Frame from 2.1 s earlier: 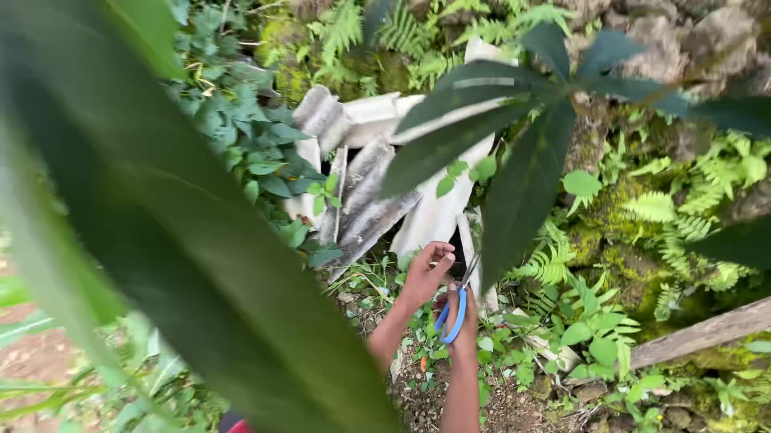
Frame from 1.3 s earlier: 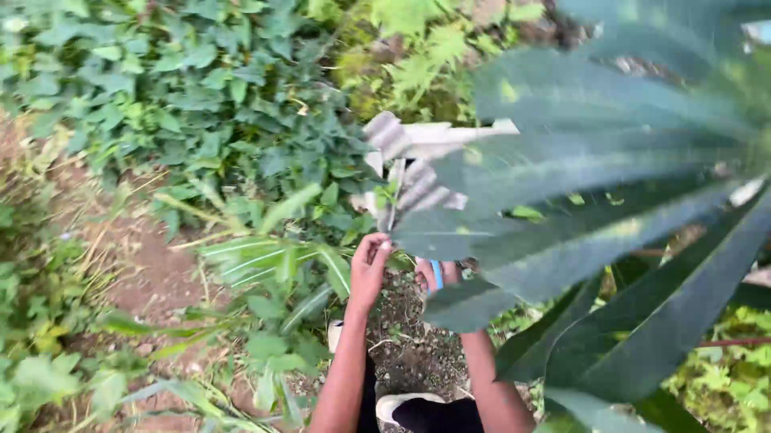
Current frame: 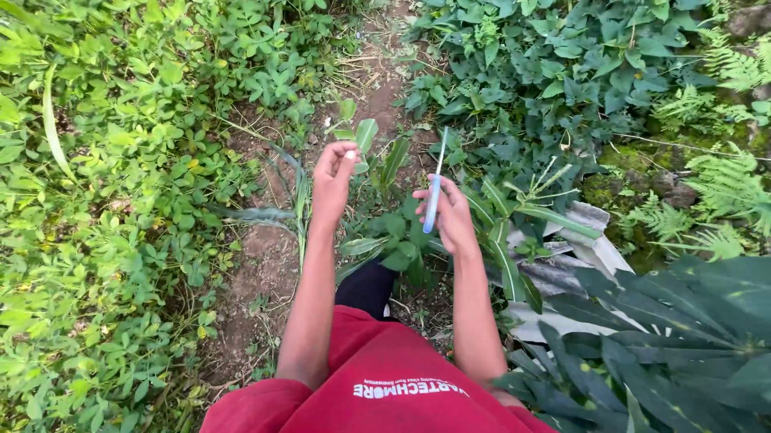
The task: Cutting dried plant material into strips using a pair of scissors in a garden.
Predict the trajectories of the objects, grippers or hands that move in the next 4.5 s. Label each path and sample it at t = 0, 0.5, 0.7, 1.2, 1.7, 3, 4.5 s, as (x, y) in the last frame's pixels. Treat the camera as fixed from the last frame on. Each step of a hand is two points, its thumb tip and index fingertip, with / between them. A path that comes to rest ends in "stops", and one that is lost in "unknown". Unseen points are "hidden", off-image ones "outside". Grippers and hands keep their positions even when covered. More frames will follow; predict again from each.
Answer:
blue-handled scissors: (436, 183) (379, 85) (374, 26) outside outside outside outside
left hand: (353, 155)/(355, 148) (286, 47)/(290, 42) outside outside outside outside outside
right hand: (434, 188)/(429, 176) (371, 94)/(374, 80) (365, 31)/(370, 23) outside outside outside outside

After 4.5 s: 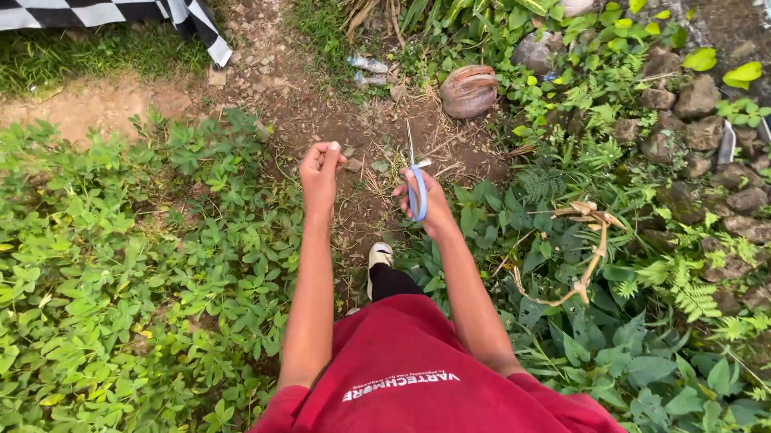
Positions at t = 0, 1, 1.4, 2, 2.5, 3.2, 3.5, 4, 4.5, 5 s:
blue-handled scissors: (414, 171) (391, 28) outside outside outside outside outside outside outside outside
left hand: (336, 146)/(341, 152) (323, 22)/(326, 27) outside outside outside outside outside outside outside outside
right hand: (408, 173)/(399, 172) (384, 26)/(378, 33) outside outside outside outside outside outside outside outside

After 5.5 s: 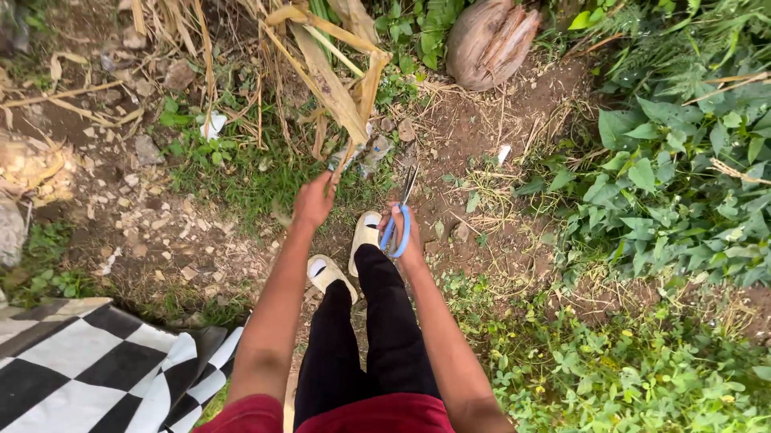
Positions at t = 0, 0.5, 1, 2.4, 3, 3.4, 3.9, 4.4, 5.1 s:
blue-handled scissors: (401, 210) (421, 273) (494, 273) (731, 282) (718, 263) (750, 238) outside outside outside
long dried corn leaf: (349, 150) (394, 149) (445, 116) (579, 111) outside outside (710, 44) (746, 53) (720, 33)
left hand: (331, 188)/(336, 177) (399, 199)/(402, 187) (497, 217)/(494, 195) (637, 231)/(628, 229) (716, 89)/(700, 89) (748, 70)/(730, 73) (770, 78)/(754, 81) outside outside
right hand: (397, 206)/(389, 204) (407, 271)/(418, 264) (481, 278)/(494, 265) (714, 272)/(722, 272) (720, 250)/(703, 250) (762, 226)/(736, 225) outside outside outside

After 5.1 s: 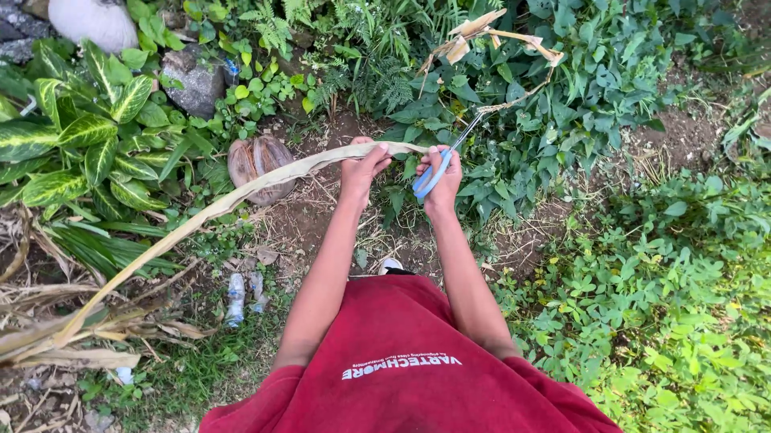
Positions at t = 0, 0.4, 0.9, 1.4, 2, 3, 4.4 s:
blue-handled scissors: (447, 155) (416, 179) (418, 162) (418, 153) (424, 132) (433, 113) (409, 136)
long dried corn leaf: (235, 196) (221, 170) (238, 173) (231, 182) (229, 182) (235, 198) (229, 176)
left hand: (382, 145)/(376, 142) (363, 120)/(361, 117) (370, 115)/(364, 113) (361, 104)/(356, 104) (368, 110)/(364, 108) (359, 133)/(360, 126) (351, 113)/(346, 106)
right hand: (433, 149)/(436, 148) (403, 174)/(403, 176) (404, 158)/(405, 162) (405, 151)/(406, 157) (412, 128)/(408, 132) (414, 114)/(417, 109) (401, 141)/(392, 133)

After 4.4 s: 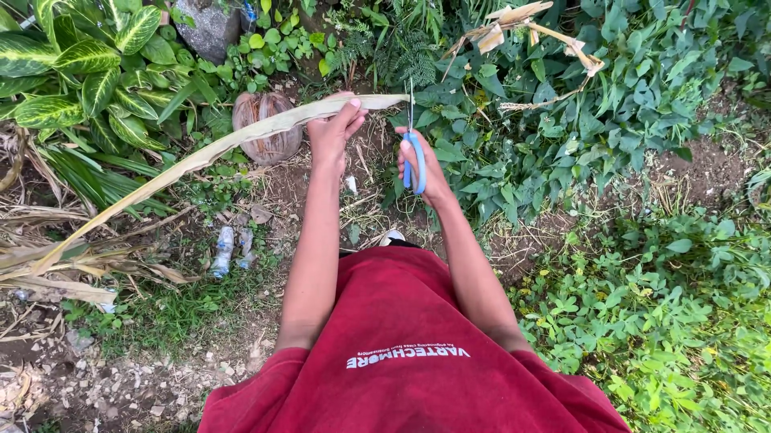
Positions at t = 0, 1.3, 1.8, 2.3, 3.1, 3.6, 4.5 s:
blue-handled scissors: (411, 137) (422, 112) (416, 105) (404, 136) (398, 148) (394, 148) (384, 153)
long dried corn leaf: (214, 149) (208, 158) (201, 162) (195, 157) (196, 158) (191, 158) (183, 161)
left hand: (354, 102)/(350, 93) (357, 113)/(354, 103) (342, 114)/(345, 105) (329, 107)/(323, 95) (330, 109)/(325, 98) (332, 113)/(327, 102) (330, 115)/(326, 105)
right hand: (401, 142)/(395, 130) (400, 114)/(409, 104) (394, 110)/(404, 99) (389, 137)/(388, 134) (386, 149)/(384, 155) (381, 149)/(383, 157) (373, 153)/(374, 165)

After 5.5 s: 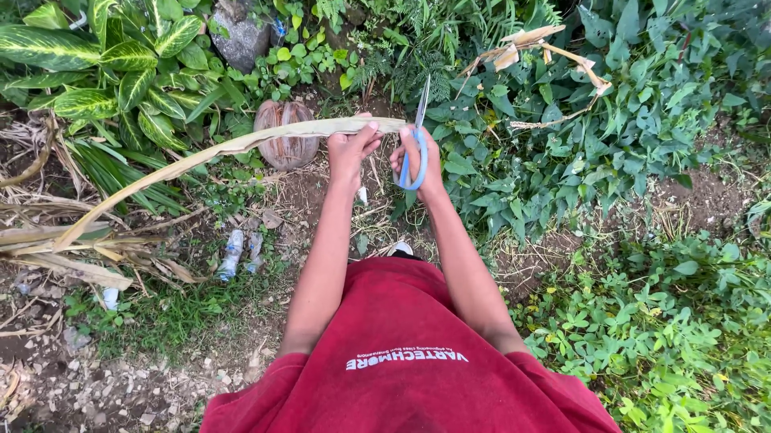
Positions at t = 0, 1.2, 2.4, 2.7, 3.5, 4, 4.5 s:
blue-handled scissors: (418, 132) (403, 174) (386, 176) (383, 175) (382, 155) (379, 110) (373, 104)
long dried corn leaf: (223, 148) (219, 155) (203, 153) (202, 153) (201, 145) (204, 149) (217, 173)
left hand: (372, 125)/(368, 115) (338, 131)/(333, 120) (329, 128)/(331, 126) (320, 127)/(324, 126) (309, 110)/(316, 108) (291, 90)/(295, 87) (288, 105)/(291, 101)
right hand: (403, 129)/(400, 130) (385, 175)/(390, 179) (375, 174)/(373, 182) (367, 177)/(368, 172) (376, 158)/(370, 149) (372, 116)/(364, 110) (368, 116)/(358, 110)

